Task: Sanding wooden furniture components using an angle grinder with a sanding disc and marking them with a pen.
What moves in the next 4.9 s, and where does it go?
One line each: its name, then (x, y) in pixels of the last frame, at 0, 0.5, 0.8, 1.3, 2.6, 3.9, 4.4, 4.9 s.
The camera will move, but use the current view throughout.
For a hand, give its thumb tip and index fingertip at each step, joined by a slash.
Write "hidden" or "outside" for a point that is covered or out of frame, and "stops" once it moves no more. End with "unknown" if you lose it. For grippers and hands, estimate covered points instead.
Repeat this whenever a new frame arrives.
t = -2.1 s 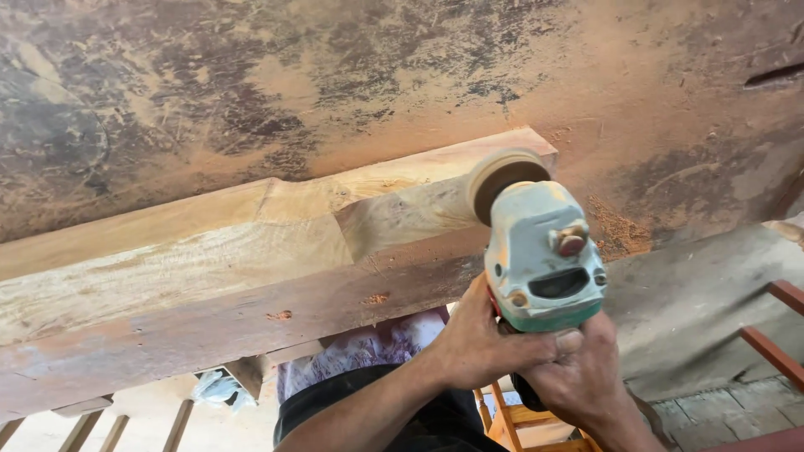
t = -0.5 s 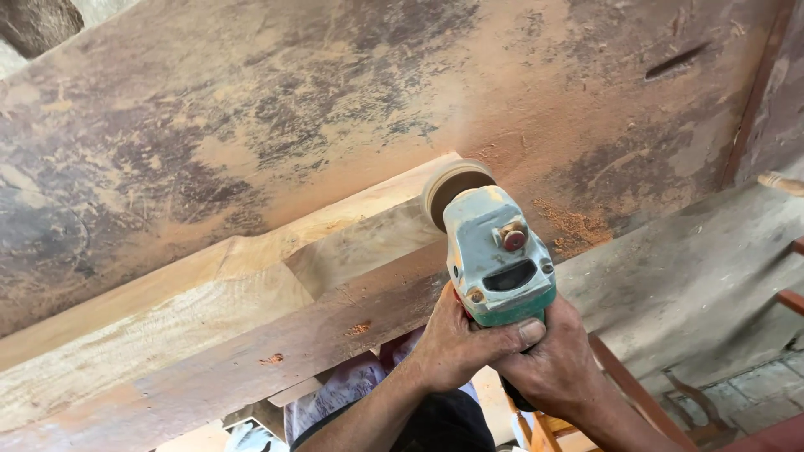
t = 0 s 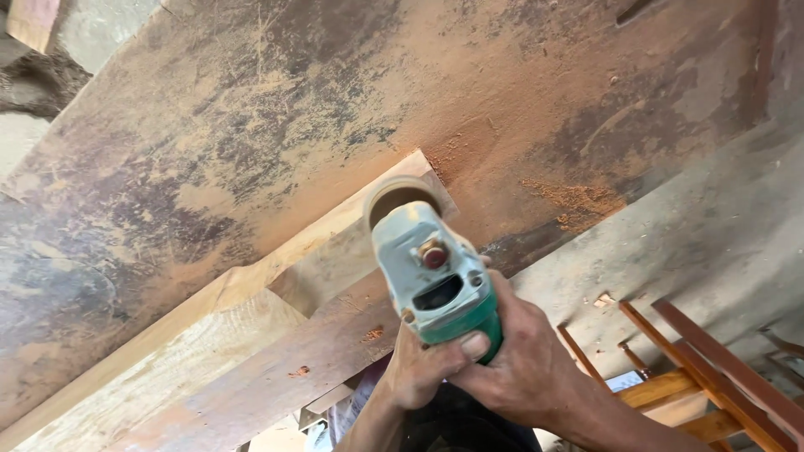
green and grey angle grinder: (430, 274) (445, 284) (440, 285) (444, 292) (444, 303) (392, 309) (432, 302) (406, 328)
left hand: (476, 347)/(476, 266) (489, 356)/(485, 274) (486, 359)/(482, 285) (478, 367)/(475, 301) (460, 395)/(460, 316) (406, 397)/(413, 321) (434, 394)/(445, 310) (438, 406)/(448, 346)
right hand: (438, 357)/(454, 289) (447, 359)/(465, 298) (445, 362)/(458, 298) (435, 371)/(448, 313) (458, 381)/(457, 333) (415, 386)/(413, 342) (452, 374)/(453, 340) (427, 397)/(425, 357)

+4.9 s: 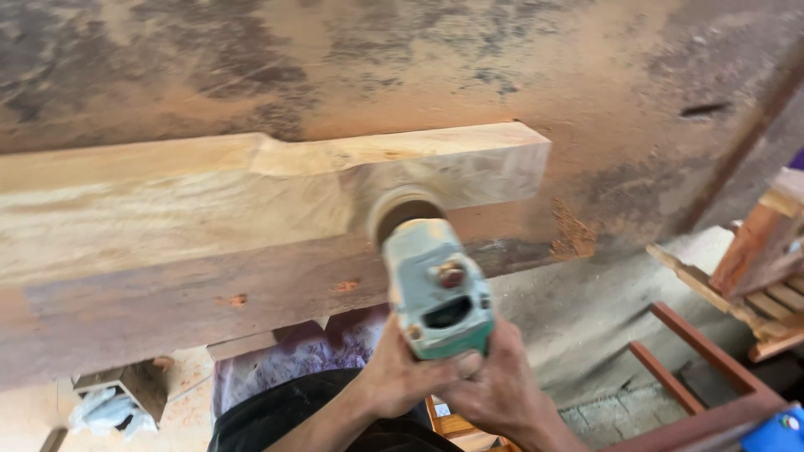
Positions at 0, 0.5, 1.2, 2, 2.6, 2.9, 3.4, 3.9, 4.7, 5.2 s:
green and grey angle grinder: (435, 288) (492, 276) (575, 253) (448, 250) (523, 235) (545, 232) (528, 253) (453, 269) (457, 257) (453, 258)
left hand: (473, 370)/(477, 316) (527, 354)/(523, 300) (598, 329)/(580, 266) (497, 327)/(497, 276) (570, 312)/(559, 259) (595, 308)/(580, 257) (572, 322)/(559, 274) (506, 341)/(495, 271) (483, 341)/(477, 270) (492, 336)/(489, 279)
right hand: (433, 363)/(436, 323) (476, 351)/(475, 318) (543, 322)/(537, 301) (448, 330)/(462, 259) (503, 316)/(517, 268) (519, 314)/(526, 275) (498, 327)/(503, 294) (448, 340)/(464, 281) (445, 339)/(447, 300) (438, 338)/(449, 294)

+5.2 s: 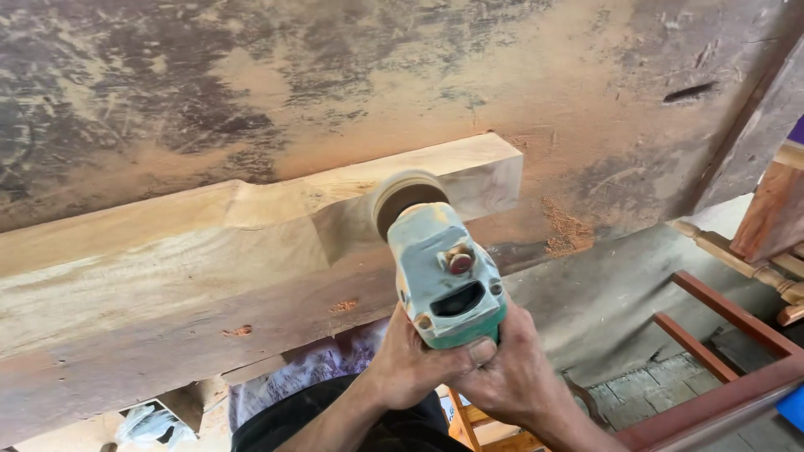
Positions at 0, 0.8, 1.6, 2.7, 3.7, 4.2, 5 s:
green and grey angle grinder: (445, 275) (539, 245) (454, 292) outside outside outside (215, 360)
left hand: (484, 354)/(482, 294) (565, 325)/(549, 264) (464, 392)/(462, 324) outside outside outside outside/(243, 389)
right hand: (436, 355)/(445, 310) (509, 328)/(511, 291) (435, 378)/(438, 337) outside outside outside (225, 444)/(239, 391)

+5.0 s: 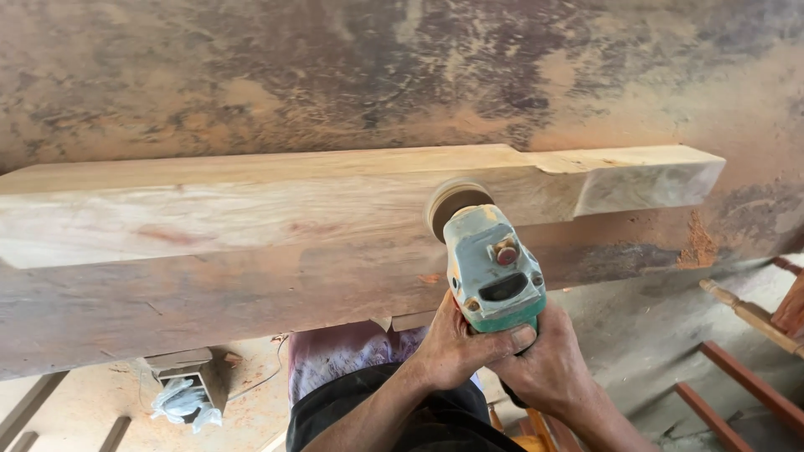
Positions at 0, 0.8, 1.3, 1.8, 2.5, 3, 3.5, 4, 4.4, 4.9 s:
green and grey angle grinder: (492, 267) (578, 265) (482, 280) (349, 290) (200, 301) (102, 297) (84, 282) (353, 286) (507, 284) (554, 232)
turned wooden post: (214, 207) (214, 207) (214, 207) (214, 207) (214, 207) (214, 207) (214, 207) (214, 207) (305, 188) (368, 167)
left hand: (525, 337)/(527, 289) (615, 331)/(603, 285) (497, 351)/(497, 299) (354, 372)/(377, 305) (178, 386)/(220, 300) (70, 389)/(128, 302) (63, 370)/(125, 288) (196, 366)/(115, 276) (277, 241)/(216, 171) (497, 335)/(446, 258)
right hand: (479, 342)/(484, 304) (547, 330)/(548, 302) (451, 349)/(455, 321) (324, 366)/(340, 322) (195, 381)/(220, 324) (105, 385)/(133, 319) (72, 376)/(108, 306) (313, 371)/(334, 332) (462, 361)/(469, 318) (511, 305)/(528, 274)

